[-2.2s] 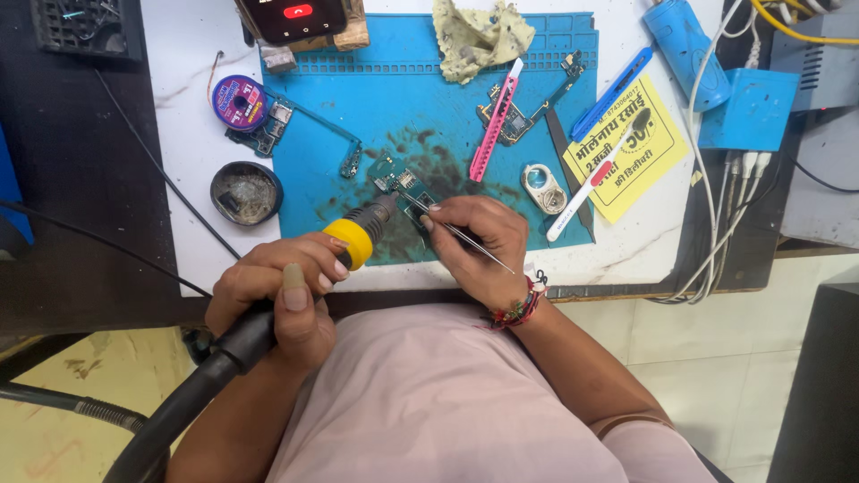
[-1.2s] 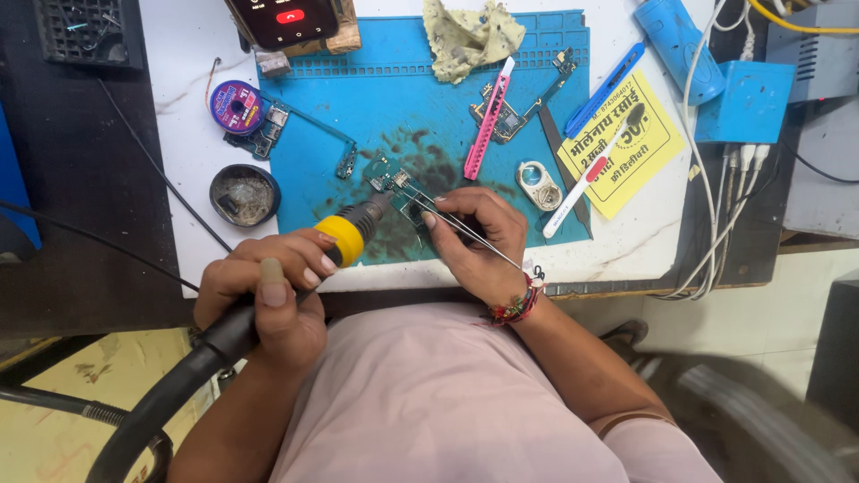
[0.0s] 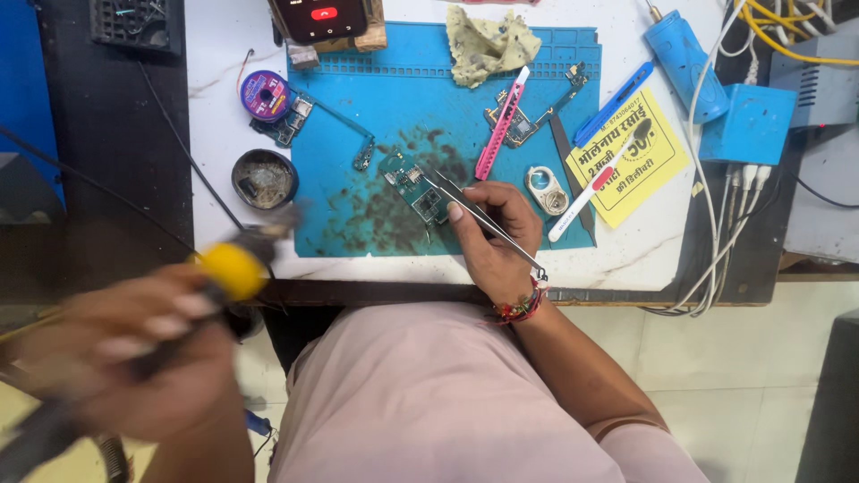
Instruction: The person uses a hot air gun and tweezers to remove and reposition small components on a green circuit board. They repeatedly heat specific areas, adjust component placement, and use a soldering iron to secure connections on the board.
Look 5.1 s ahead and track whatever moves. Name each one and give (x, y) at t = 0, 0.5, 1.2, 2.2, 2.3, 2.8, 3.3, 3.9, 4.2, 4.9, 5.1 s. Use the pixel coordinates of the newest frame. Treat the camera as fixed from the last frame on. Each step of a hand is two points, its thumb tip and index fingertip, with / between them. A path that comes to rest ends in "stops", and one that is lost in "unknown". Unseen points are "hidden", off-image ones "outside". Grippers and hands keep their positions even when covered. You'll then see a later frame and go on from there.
black hot air gun with yellow collar: (215, 282) hidden hidden outside outside outside hidden hidden hidden hidden hidden
metal tweezers: (483, 219) (479, 221) (488, 212) (562, 147) (570, 141) (615, 119) (456, 219) (469, 209) (460, 224) (476, 227) (472, 225)
green rectangular circuit board: (416, 189) (416, 189) (416, 189) (427, 193) (428, 192) (425, 145) (415, 131) stops
L-shaped blue circuit board: (537, 123) (537, 123) (537, 123) (526, 123) (539, 102) (594, 65) (425, 196) (445, 161) (415, 198) stops
right hand: (456, 207)/(470, 195) (452, 209)/(465, 196) (461, 201)/(465, 176) (554, 137)/(539, 129) (557, 133)/(548, 124) (585, 113)/(592, 100) (446, 218)/(435, 206) (454, 209)/(448, 192) (452, 228)/(437, 215) (458, 217)/(455, 206) (455, 219)/(447, 208)

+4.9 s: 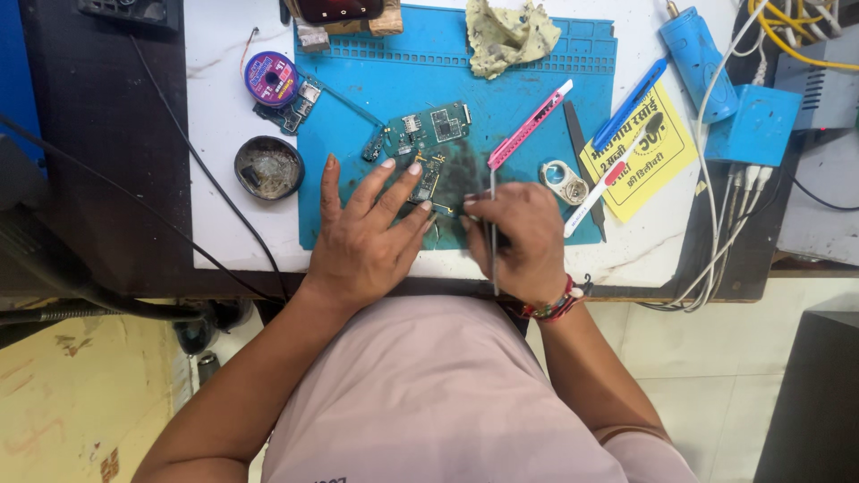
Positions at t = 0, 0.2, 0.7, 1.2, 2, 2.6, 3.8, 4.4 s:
metal tweezers: (494, 228) (488, 226) (503, 222) (507, 217) (538, 247) (518, 293) (537, 233) (561, 273)
L-shaped blue circuit board: (432, 197) (432, 197) (430, 197) (437, 197) (434, 196) (434, 196) (441, 209) (476, 216)
left hand: (425, 230)/(425, 209) (427, 231)/(420, 213) (421, 222)/(406, 219) (407, 136)/(400, 129) (431, 238)/(430, 210) (438, 264)/(438, 241) (421, 229)/(412, 208) (451, 228)/(447, 214)
right hand: (475, 217)/(475, 206) (470, 219)/(465, 208) (481, 206)/(487, 196) (484, 203)/(490, 193) (502, 231)/(505, 210) (484, 277)/(484, 273) (505, 222)/(521, 204) (522, 237)/(559, 219)

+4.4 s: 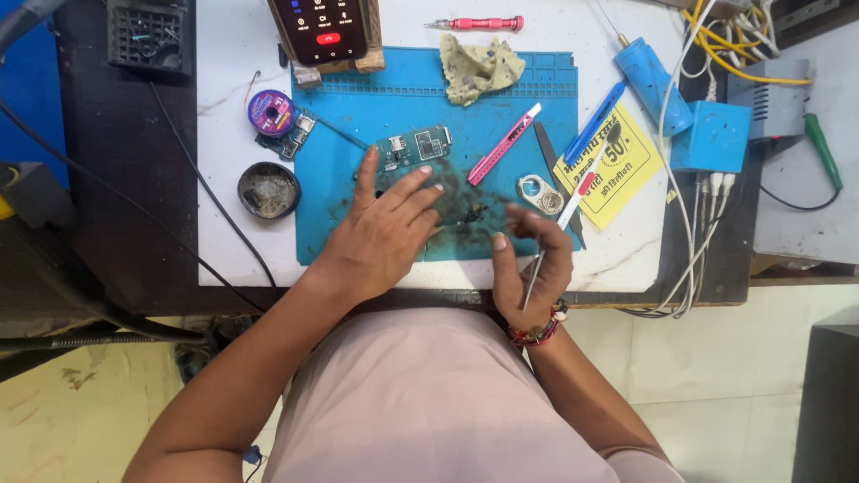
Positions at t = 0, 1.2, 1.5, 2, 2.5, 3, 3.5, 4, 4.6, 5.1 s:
black hot air gun with yellow collar: (7, 208) outside (133, 201) (425, 176) (286, 238) (308, 235) (323, 223) (329, 223) stops
metal tweezers: (537, 266) (436, 220) (466, 247) (419, 220) (452, 237) (470, 220) (468, 214) (463, 220) stops
L-shaped blue circuit board: (456, 219) (406, 219) (428, 224) (429, 220) (430, 216) (431, 213) (433, 202) stops
left hand: (434, 231)/(430, 219) (43, 278)/(41, 284) (93, 243)/(60, 236) (391, 343)/(366, 327) (198, 305)/(204, 262) (289, 222)/(288, 238) (285, 202)/(286, 230) (292, 203)/(291, 229) stops
right hand: (499, 235)/(530, 215) (430, 226)/(414, 205) (436, 232)/(439, 223) (393, 222)/(382, 198) (404, 234)/(407, 228) (443, 217)/(446, 205) (450, 220)/(466, 179) (439, 222)/(443, 207) stops

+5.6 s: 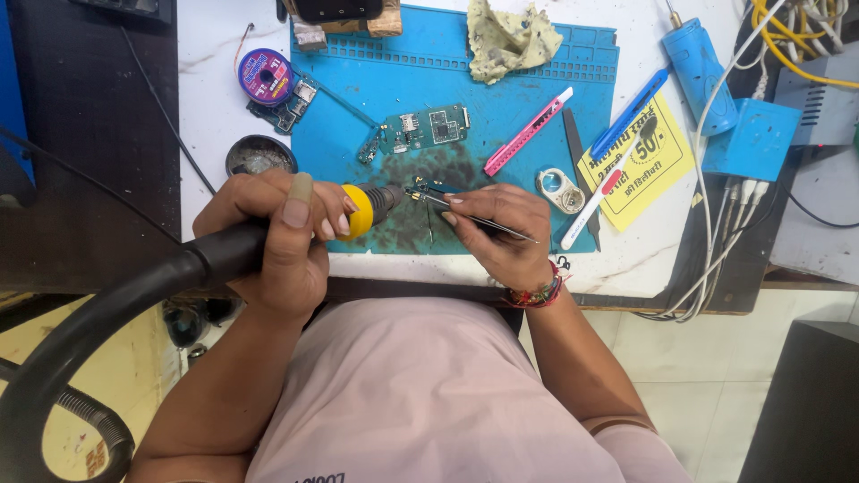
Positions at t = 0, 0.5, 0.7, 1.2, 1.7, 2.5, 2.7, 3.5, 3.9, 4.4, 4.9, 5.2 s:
black hot air gun with yellow collar: (341, 216) (341, 216) (342, 216) (342, 217) (343, 217) (345, 218) (345, 218) (343, 218) (342, 218) (334, 224) (318, 241) (231, 307)
metal tweezers: (478, 219) (478, 219) (478, 218) (478, 219) (478, 218) (480, 218) (479, 218) (479, 217) (483, 217) (488, 208) (494, 199) (492, 200)
left hand: (298, 195)/(297, 225) (298, 197)/(297, 226) (298, 198)/(298, 227) (297, 199)/(299, 227) (299, 198)/(298, 227) (300, 199)/(301, 228) (301, 199)/(300, 228) (298, 203)/(296, 229) (296, 204)/(294, 230) (281, 220)/(283, 239) (248, 247)/(253, 261) (101, 386)/(133, 388)
right hand: (450, 217)/(455, 202) (451, 216)/(454, 202) (450, 216)/(455, 202) (450, 216)/(455, 202) (450, 216)/(455, 202) (451, 217)/(456, 202) (452, 216)/(457, 201) (451, 216)/(456, 202) (452, 214)/(457, 201) (464, 204)/(468, 193) (469, 191)/(473, 178) (468, 193)/(473, 179)

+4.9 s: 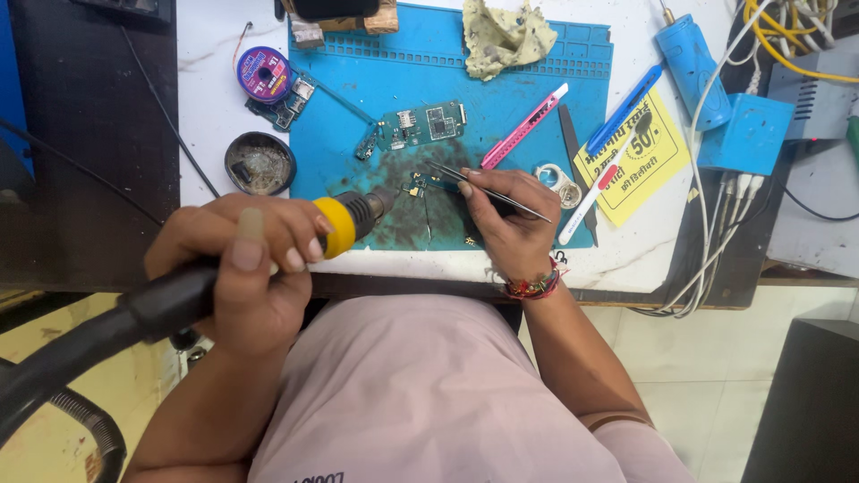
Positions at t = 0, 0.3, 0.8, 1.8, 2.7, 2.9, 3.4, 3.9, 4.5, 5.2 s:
black hot air gun with yellow collar: (317, 232) (229, 299) (132, 254) outside hidden hidden hidden hidden hidden hidden
metal tweezers: (491, 193) (489, 194) (497, 194) (497, 194) (463, 238) stops
round black flux tin: (259, 165) (259, 165) (259, 165) (261, 171) (401, 217) stops
left hand: (246, 237)/(251, 253) (98, 375)/(131, 379) unknown
right hand: (467, 186)/(471, 173) (465, 188)/(471, 174) (472, 187)/(479, 170) (477, 192)/(490, 174) (438, 236)/(450, 227) stops

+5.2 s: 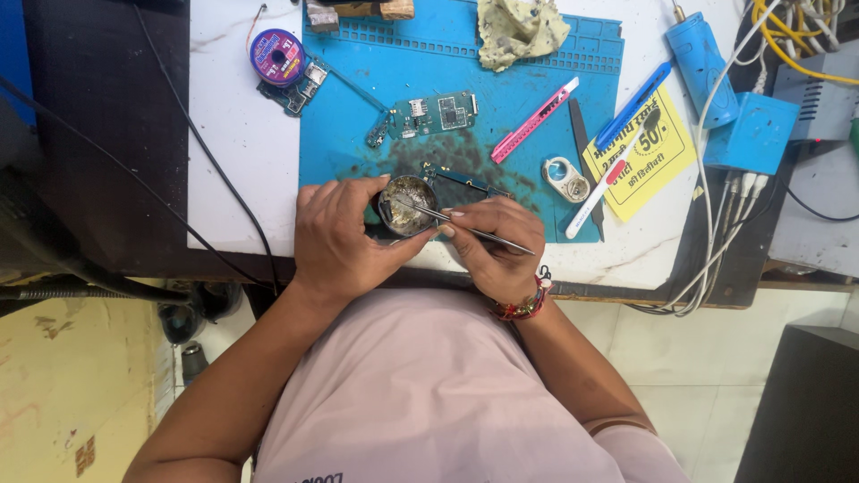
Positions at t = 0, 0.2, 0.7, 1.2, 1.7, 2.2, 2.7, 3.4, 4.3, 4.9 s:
metal tweezers: (468, 228) (470, 229) (469, 228) (477, 231) (487, 215) (482, 214) stops
round black flux tin: (407, 207) (405, 207) (407, 206) (405, 205) (302, 155) stops
left hand: (431, 235)/(385, 183) (433, 235)/(384, 183) (431, 234)/(386, 183) (429, 235)/(382, 183) (340, 181)/(270, 124) (421, 225)/(419, 194) stops
right hand: (444, 226)/(455, 218) (448, 226)/(458, 219) (443, 229)/(456, 220) (453, 228)/(464, 221) (463, 207)/(476, 201) (456, 207)/(466, 199) stops

